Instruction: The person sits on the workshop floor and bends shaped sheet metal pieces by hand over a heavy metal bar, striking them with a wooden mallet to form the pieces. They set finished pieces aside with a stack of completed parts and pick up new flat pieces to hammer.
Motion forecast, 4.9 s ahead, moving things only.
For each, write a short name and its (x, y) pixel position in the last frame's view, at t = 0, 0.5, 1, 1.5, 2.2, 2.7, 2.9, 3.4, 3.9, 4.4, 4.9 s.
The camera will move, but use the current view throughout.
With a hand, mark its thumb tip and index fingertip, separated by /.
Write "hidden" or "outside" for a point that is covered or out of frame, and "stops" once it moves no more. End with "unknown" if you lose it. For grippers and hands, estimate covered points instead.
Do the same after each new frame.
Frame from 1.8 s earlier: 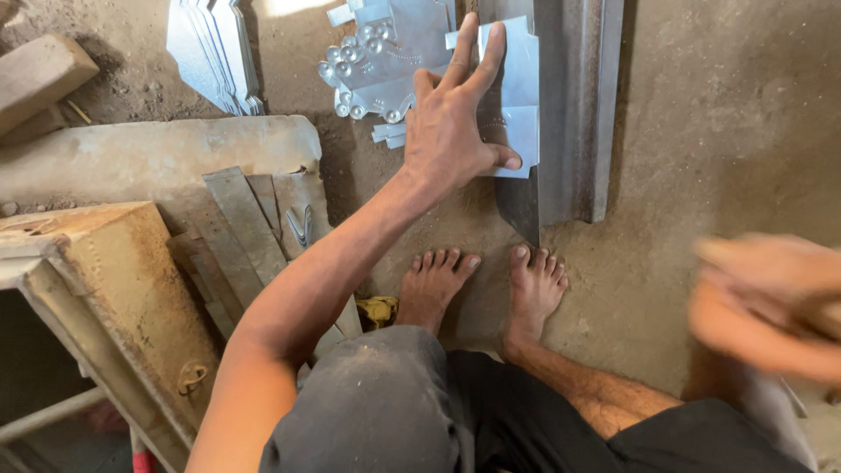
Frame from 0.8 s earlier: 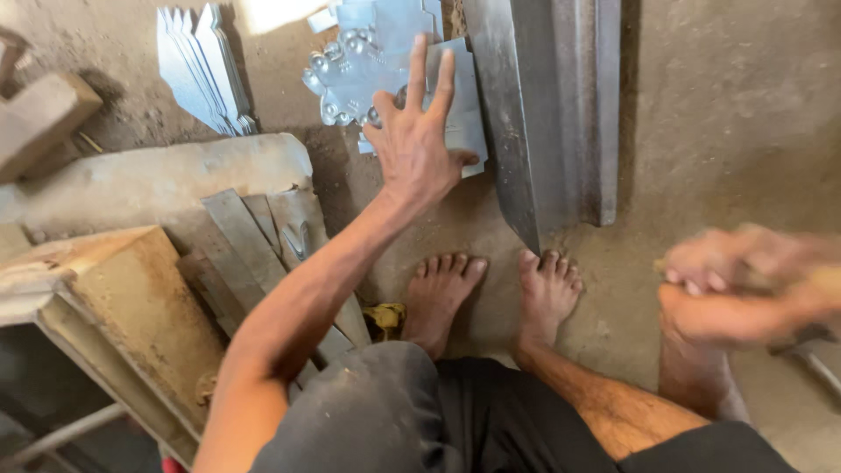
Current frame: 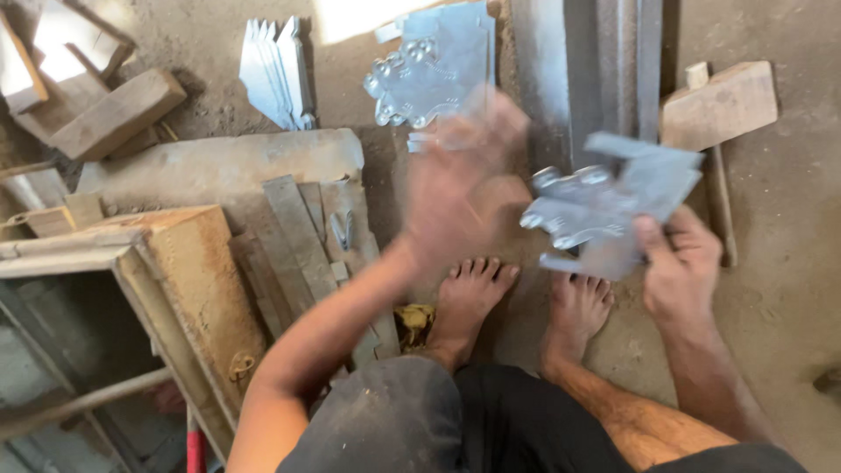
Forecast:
shaped sheet metal piece with embossed lobes: (620, 208) (631, 219) (636, 222) (622, 213) (614, 209) (613, 212) (610, 212) (609, 216) (607, 215) (605, 215) (610, 197)
stack of flat lobed sheet metal pieces: (434, 68) (442, 81) (408, 19) (392, 37) (403, 64) stops
left hand: (514, 185)/(511, 116) (431, 102)/(393, 76) outside (370, 44)/(327, 4) (429, 103)/(387, 49) (372, 203)/(413, 223) (462, 266)/(428, 237) (497, 308)/(440, 288) (502, 322)/(445, 337) (514, 322)/(464, 358) (539, 339)/(531, 333)
right hand: (641, 219)/(638, 198) (653, 232)/(652, 213) (655, 236)/(656, 219) (645, 228)/(644, 211) (636, 223)/(634, 206) (636, 223)/(633, 206) (635, 222)/(631, 211) (633, 227)/(631, 210) (632, 226)/(628, 211) (629, 225)/(628, 207) (627, 226)/(626, 204)

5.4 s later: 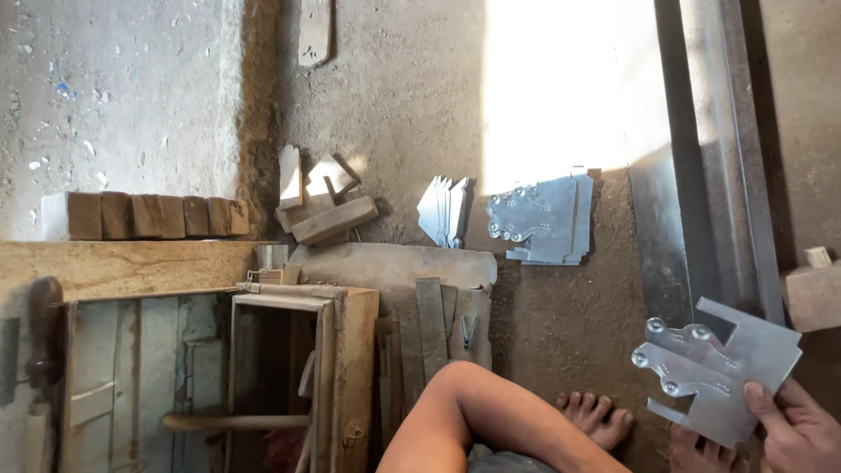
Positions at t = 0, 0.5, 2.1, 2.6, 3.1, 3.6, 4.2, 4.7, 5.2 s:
wooden mallet: (815, 297) (815, 297) (815, 297) (815, 297) (815, 297) outside (814, 275) outside outside
shaped sheet metal piece with embossed lobes: (716, 371) (729, 338) (663, 243) (655, 234) (663, 268) stops
left hand: (644, 410)/(631, 405) (790, 449)/(778, 375) (671, 301)/(656, 212) (666, 281)/(666, 206) (666, 319)/(658, 221) (673, 334)/(653, 219) stops
right hand: (751, 387)/(745, 368) (767, 377)/(765, 362) unknown

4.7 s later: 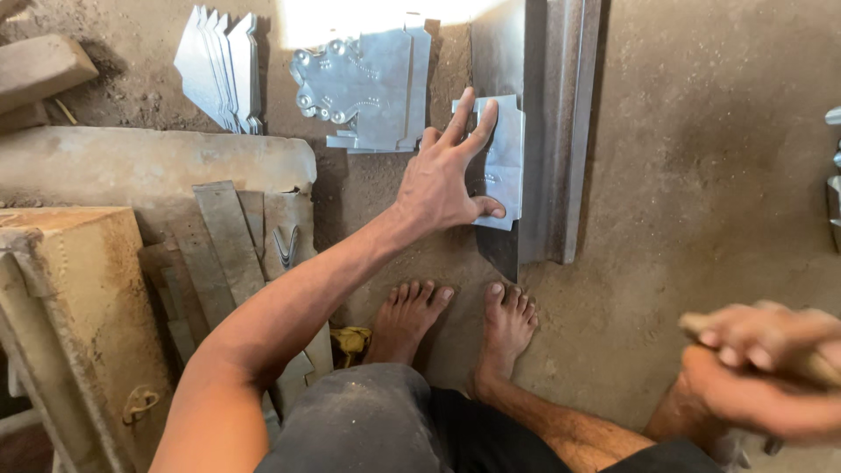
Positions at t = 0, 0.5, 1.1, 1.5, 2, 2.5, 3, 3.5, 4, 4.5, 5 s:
wooden mallet: (795, 368) (775, 301) (790, 278) (642, 131) (795, 176) (587, 207) (743, 311) (723, 319) (697, 296) (679, 171) (673, 237)
left hand: (499, 227)/(491, 102) (497, 225)/(490, 99) (499, 224)/(491, 97) (499, 227)/(494, 99) (498, 227)/(488, 101) (496, 230)/(486, 104) (496, 231)/(485, 109) (495, 233)/(480, 115) (501, 233)/(481, 108) (488, 237)/(481, 107) (487, 238)/(471, 116)
right hand: outside/(766, 337) (697, 279)/(639, 277) (745, 262)/(658, 257) (676, 215)/(631, 230) (641, 215)/(601, 237) (602, 273)/(583, 286) (731, 311)/(675, 308) (668, 313)/(622, 309) (676, 301)/(632, 295) (644, 237)/(621, 261) (611, 292)/(595, 287)

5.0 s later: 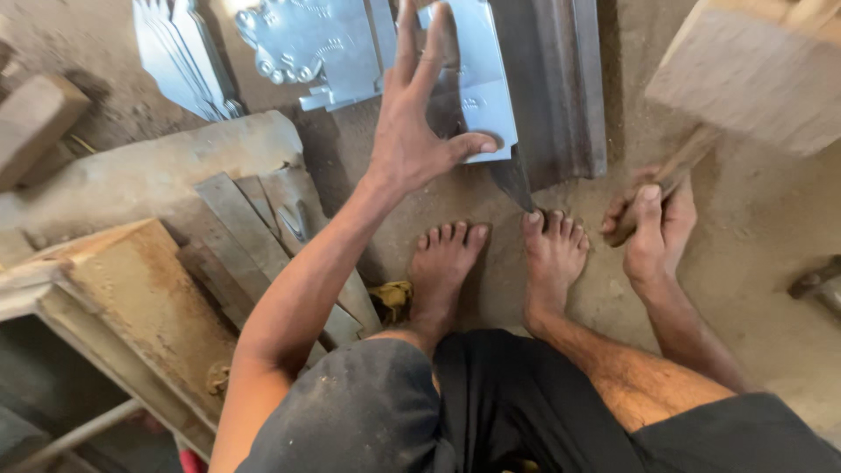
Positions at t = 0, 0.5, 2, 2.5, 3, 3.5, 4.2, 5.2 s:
wooden mallet: (742, 92) (610, 120) (840, 151) outside (826, 277) outside (755, 45) outside
left hand: (496, 156)/(431, 12) (503, 145)/(447, 38) (505, 151)/(439, 3) (506, 152)/outside (509, 150)/outside (507, 155)/outside (520, 157)/(469, 2) (519, 164)/(472, 5)
right hand: (662, 185)/(645, 183) (625, 203)/(599, 207) (812, 221)/(750, 224) (830, 166)/(771, 180) outside/(839, 245) (809, 219)/(740, 225) (724, 195)/(692, 201) outside

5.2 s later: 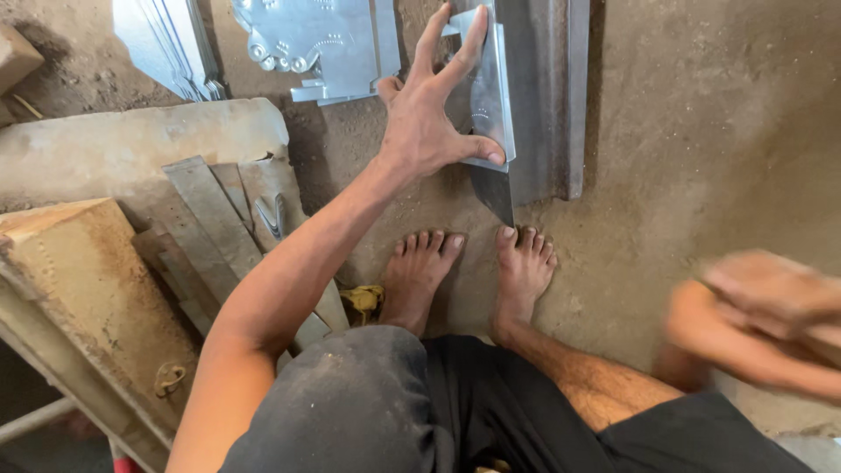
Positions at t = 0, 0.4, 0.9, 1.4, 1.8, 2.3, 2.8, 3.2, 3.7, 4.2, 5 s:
wooden mallet: (804, 342) (721, 245) (783, 229) (693, 5) (727, 73) (768, 213) (626, 152) (697, 200) (625, 196) stops
shaped sheet metal piece with embossed lobes: (488, 92) (481, 90) (484, 82) (484, 82) (487, 85) (487, 85) (485, 92) (490, 129) (711, 117) (725, 107) (756, 87)
left hand: (506, 179)/(478, 24) (504, 178)/(476, 25) (505, 177)/(478, 22) (497, 175)/(471, 20) (500, 177)/(482, 33) (499, 178)/(476, 32) (498, 177)/(478, 35) (417, 177)/(457, 134) (454, 123)/(474, 91) (225, 155)/(346, 176) (281, 13)/outside
right hand: outside/(772, 292) (744, 259)/(671, 239) (764, 248)/(687, 217) (692, 142)/(628, 160) (736, 186)/(662, 181) (731, 229)/(689, 227) (697, 239)/(667, 238) (652, 259)/(683, 254) (524, 216)/(531, 210) (480, 254)/(490, 245) (633, 210)/(644, 200)

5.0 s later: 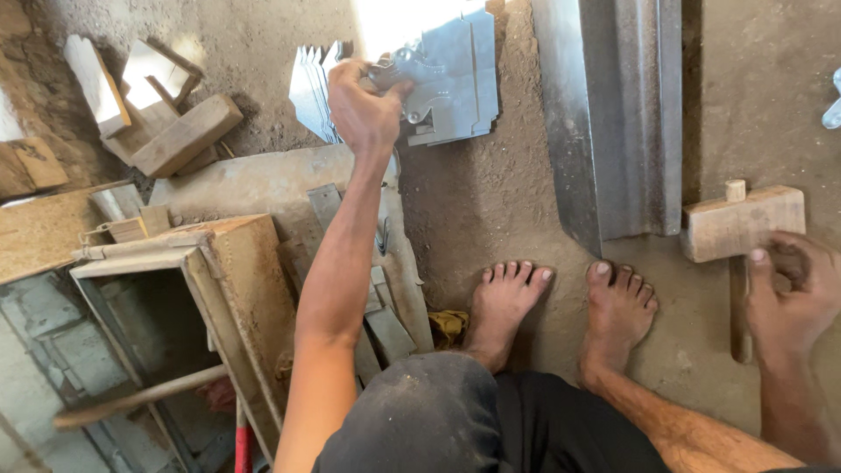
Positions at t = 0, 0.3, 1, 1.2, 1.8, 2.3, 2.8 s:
wooden mallet: (742, 234) (742, 234) (742, 234) (742, 234) (755, 239) outside outside
shaped sheet metal piece with embossed lobes: (427, 72) (418, 80) (543, 130) (548, 127) (559, 128) stops
left hand: (409, 79)/(376, 68) (394, 104)/(380, 94) (506, 138)/(486, 107) (562, 170)/(504, 83) (585, 196)/(574, 98) (584, 195)/(574, 95) (577, 194)/(574, 90)
right hand: (758, 252)/(773, 242) (754, 242)/(770, 233) (594, 157)/(603, 148) (591, 166)/(602, 155) (735, 315)/(772, 322) outside/(840, 345) outside/(833, 359)

